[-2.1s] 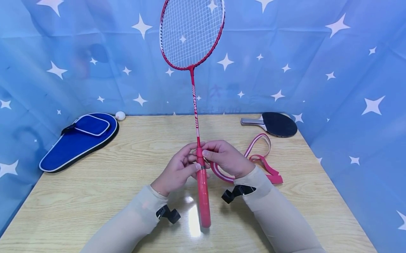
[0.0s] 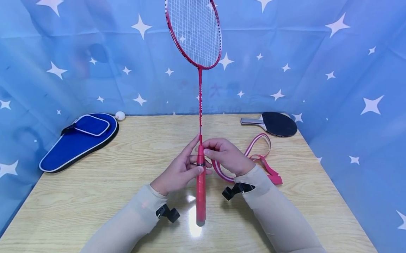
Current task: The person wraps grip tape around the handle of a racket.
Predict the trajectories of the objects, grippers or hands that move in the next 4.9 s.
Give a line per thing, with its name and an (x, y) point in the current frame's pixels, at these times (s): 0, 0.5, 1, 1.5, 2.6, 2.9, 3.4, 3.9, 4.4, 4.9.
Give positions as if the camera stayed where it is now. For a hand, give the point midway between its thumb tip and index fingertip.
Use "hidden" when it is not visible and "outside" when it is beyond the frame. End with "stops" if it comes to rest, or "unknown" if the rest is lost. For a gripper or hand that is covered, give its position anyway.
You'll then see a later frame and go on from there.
red badminton racket: (200, 102) (202, 103) (202, 105) (202, 106) (201, 111) (201, 112) stops
left hand: (207, 151) (207, 152) (209, 154) (208, 155) (208, 162) stops
right hand: (205, 151) (206, 154) (205, 154) (207, 156) (206, 163) stops

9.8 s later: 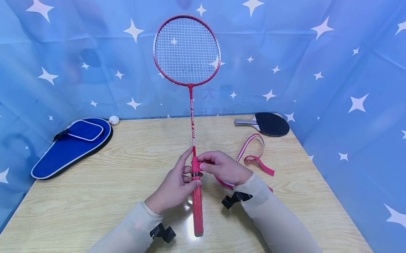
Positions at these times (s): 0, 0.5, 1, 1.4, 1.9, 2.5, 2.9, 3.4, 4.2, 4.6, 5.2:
red badminton racket: (192, 115) (192, 116) (194, 115) (191, 115) (190, 115) (198, 115) (202, 117) (196, 115) (192, 114) (190, 113) (194, 113)

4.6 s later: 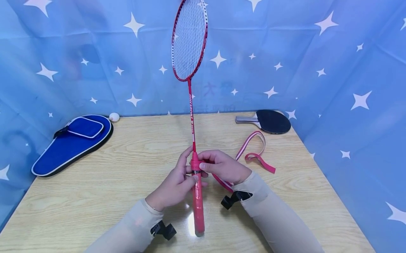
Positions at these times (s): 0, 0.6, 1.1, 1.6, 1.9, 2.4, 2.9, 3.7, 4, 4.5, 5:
red badminton racket: (192, 110) (195, 110) (189, 110) (187, 109) (188, 109) (190, 108) (185, 108) (184, 107) (185, 107) (185, 108) (181, 108)

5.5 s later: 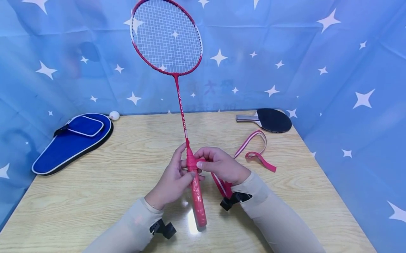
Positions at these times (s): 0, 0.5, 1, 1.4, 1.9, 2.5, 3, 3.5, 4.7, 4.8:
red badminton racket: (181, 106) (181, 105) (184, 106) (188, 106) (185, 106) (185, 107) (188, 107) stops

